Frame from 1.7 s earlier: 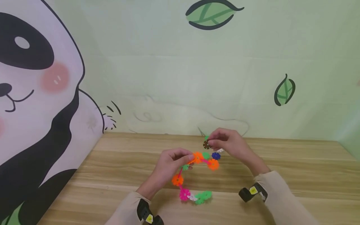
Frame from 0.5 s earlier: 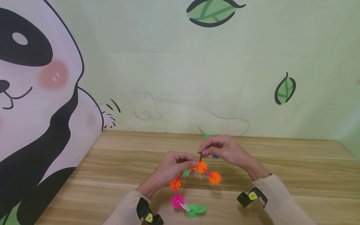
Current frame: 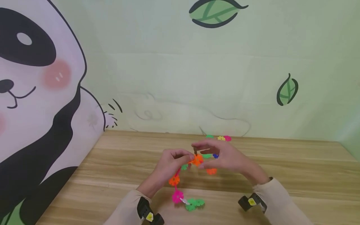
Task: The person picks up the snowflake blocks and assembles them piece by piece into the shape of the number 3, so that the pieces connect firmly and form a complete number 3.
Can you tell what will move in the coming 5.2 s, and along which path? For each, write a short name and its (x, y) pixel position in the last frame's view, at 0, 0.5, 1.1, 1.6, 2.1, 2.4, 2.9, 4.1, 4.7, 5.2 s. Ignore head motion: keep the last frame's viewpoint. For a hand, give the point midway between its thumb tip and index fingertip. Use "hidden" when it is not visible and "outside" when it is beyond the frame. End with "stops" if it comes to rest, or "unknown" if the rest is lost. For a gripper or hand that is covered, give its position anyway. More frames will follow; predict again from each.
multicolored snowflake block chain: (188, 165) (187, 164) (187, 164) (188, 163) (188, 165) (188, 167) (190, 170) stops
brown snowflake block: (195, 151) (194, 150) (195, 152) (195, 151) (195, 152) (197, 154) (199, 158) stops
pink snowflake block: (228, 138) (228, 138) (228, 138) (228, 138) (228, 138) (228, 138) (227, 139) (214, 136) (202, 149) (200, 151)
left hand: (191, 154) (190, 153) (190, 154) (190, 152) (191, 154) (193, 155) (195, 159) stops
right hand: (192, 152) (191, 152) (191, 154) (191, 152) (199, 142) (220, 128) (222, 135) (209, 134) (199, 143) (197, 147)

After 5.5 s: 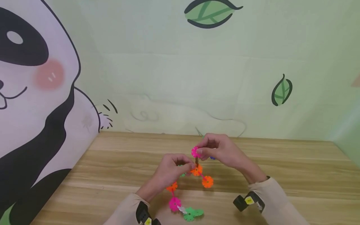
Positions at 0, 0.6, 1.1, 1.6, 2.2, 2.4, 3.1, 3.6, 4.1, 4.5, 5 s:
multicolored snowflake block chain: (186, 174) (186, 173) (192, 169) (194, 172) (193, 172) (194, 172) (196, 173) (197, 175) (198, 177) (197, 177) (194, 178)
pink snowflake block: (196, 153) (194, 152) (193, 151) (193, 154) (190, 155) (190, 154) (192, 155) (193, 158) stops
yellow snowflake block: (217, 140) (217, 140) (217, 140) (217, 140) (217, 140) (217, 140) (218, 141) (206, 142) (196, 146) (195, 149) (193, 151)
left hand: (192, 162) (191, 159) (190, 154) (187, 151) (185, 152) (185, 152) (186, 153) stops
right hand: (194, 149) (191, 147) (193, 146) (192, 149) (214, 132) (214, 134) (214, 140) (205, 138) (196, 140) (195, 142) (194, 145)

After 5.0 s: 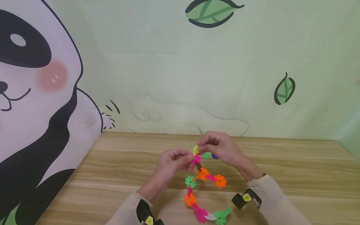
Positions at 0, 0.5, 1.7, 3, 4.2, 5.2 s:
pink snowflake block: hidden hidden hidden (218, 142) (207, 135) (196, 143)
right hand: (196, 145) (195, 146) (195, 143) (212, 140) (204, 131) (193, 138)

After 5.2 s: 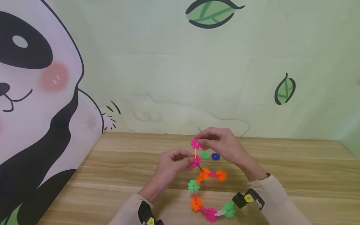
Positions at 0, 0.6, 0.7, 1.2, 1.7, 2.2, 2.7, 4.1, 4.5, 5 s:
multicolored snowflake block chain: (200, 179) (197, 181) (196, 180) (204, 178) (212, 181) (212, 182) stops
pink snowflake block: (196, 161) (195, 163) (195, 162) (197, 161) (200, 167) (199, 168) stops
yellow snowflake block: (196, 154) (196, 154) (196, 153) (196, 153) (197, 159) (196, 161) stops
pink snowflake block: (196, 144) (196, 146) (196, 145) (195, 145) (193, 152) stops
green snowflake block: (210, 144) (210, 144) (210, 144) (210, 144) (210, 144) (210, 144) (210, 144) (210, 137) (201, 140) (198, 143)
right hand: (194, 139) (193, 141) (193, 140) (194, 141) (192, 147) (203, 135) (207, 135) (207, 133) (200, 136) (197, 138)

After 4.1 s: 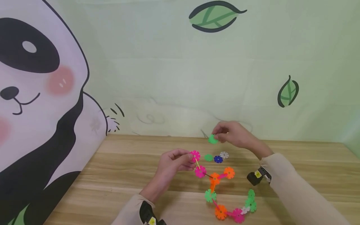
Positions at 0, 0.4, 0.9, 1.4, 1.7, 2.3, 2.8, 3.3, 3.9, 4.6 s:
multicolored snowflake block chain: (213, 186) (214, 187) (214, 186) (213, 189) (212, 189) (211, 190) (220, 188) stops
brown snowflake block: (208, 176) (209, 175) (209, 176) (208, 178) (208, 177) (206, 179) (213, 178) stops
pink snowflake block: (200, 172) (201, 171) (202, 172) (201, 173) (200, 172) (199, 174) (205, 175) stops
yellow snowflake block: (197, 164) (198, 164) (198, 164) (197, 165) (197, 165) (196, 165) (200, 168) (203, 171) stops
pink snowflake block: (195, 156) (195, 156) (196, 156) (196, 157) (195, 157) (195, 158) (197, 161) (199, 164) stops
green snowflake block: (213, 139) (205, 143) (201, 146) (199, 148) (198, 148) (197, 150) (198, 151) (198, 154) stops
right hand: (210, 135) (203, 139) (200, 140) (199, 143) (198, 144) (197, 145) (195, 147) (198, 144) (207, 131) (208, 139)

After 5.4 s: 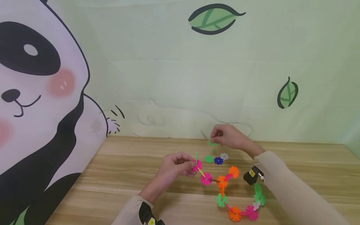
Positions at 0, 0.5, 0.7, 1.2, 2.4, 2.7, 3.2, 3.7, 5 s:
pink snowflake block: (206, 179) (207, 178) (206, 178) (206, 178) (207, 179) (206, 184) (206, 186) stops
yellow snowflake block: (201, 173) (202, 172) (201, 172) (202, 171) (202, 172) (200, 178) stops
pink snowflake block: (197, 166) (197, 165) (197, 165) (198, 165) (198, 165) (195, 171) (195, 173) stops
green snowflake block: (197, 157) (197, 156) (197, 156) (198, 156) (198, 157) (195, 164) (195, 166) stops
green snowflake block: (212, 142) (205, 140) (201, 143) (199, 147) (198, 149) (196, 155) (194, 157) stops
green snowflake block: (209, 159) (209, 159) (209, 159) (209, 159) (209, 159) (209, 159) (209, 159) (209, 159) (207, 151)
right hand: (207, 139) (202, 136) (198, 138) (196, 140) (196, 144) (195, 149) (199, 143) (205, 141) (203, 148)

